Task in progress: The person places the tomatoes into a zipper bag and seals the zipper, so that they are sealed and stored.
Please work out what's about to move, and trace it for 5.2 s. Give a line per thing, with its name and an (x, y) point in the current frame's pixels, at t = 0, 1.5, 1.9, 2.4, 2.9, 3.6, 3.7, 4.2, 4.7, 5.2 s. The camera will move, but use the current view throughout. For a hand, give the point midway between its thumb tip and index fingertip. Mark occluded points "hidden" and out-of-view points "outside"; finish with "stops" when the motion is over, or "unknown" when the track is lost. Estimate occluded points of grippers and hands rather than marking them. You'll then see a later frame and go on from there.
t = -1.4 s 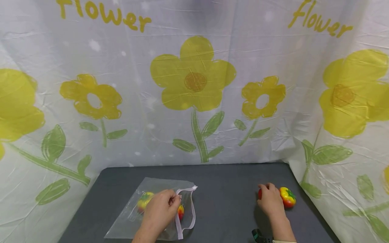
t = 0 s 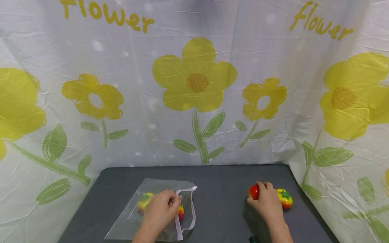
red and yellow tomato: (258, 192) (216, 195) (201, 204) (186, 213) (178, 214) hidden hidden hidden hidden hidden
right hand: (249, 189) (210, 192) (195, 199) (181, 209) (172, 212) (163, 214) (163, 213) (162, 212) (171, 212) (186, 207)

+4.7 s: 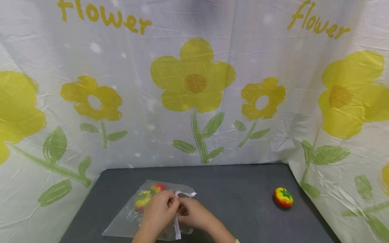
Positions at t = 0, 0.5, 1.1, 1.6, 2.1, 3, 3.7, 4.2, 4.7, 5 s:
red and yellow tomato: (283, 198) (283, 198) (283, 198) (283, 198) (283, 198) (283, 195) (284, 193) (281, 194) (271, 190) (264, 186)
right hand: (171, 212) (186, 208) (211, 197) (232, 191) (249, 189) (272, 194) (276, 192) (274, 193) (265, 188) (259, 186)

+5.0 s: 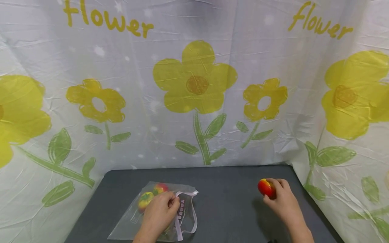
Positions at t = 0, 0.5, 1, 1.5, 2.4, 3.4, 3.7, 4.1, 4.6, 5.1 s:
red and yellow tomato: hidden hidden hidden hidden hidden (142, 221) (138, 223) (134, 223) stops
red and yellow tomato: (267, 188) (246, 188) (225, 195) (206, 203) (180, 219) hidden hidden hidden hidden hidden
right hand: (262, 187) (242, 189) (220, 196) (202, 204) (173, 218) (163, 216) (162, 213) (161, 212) (160, 213) (192, 205)

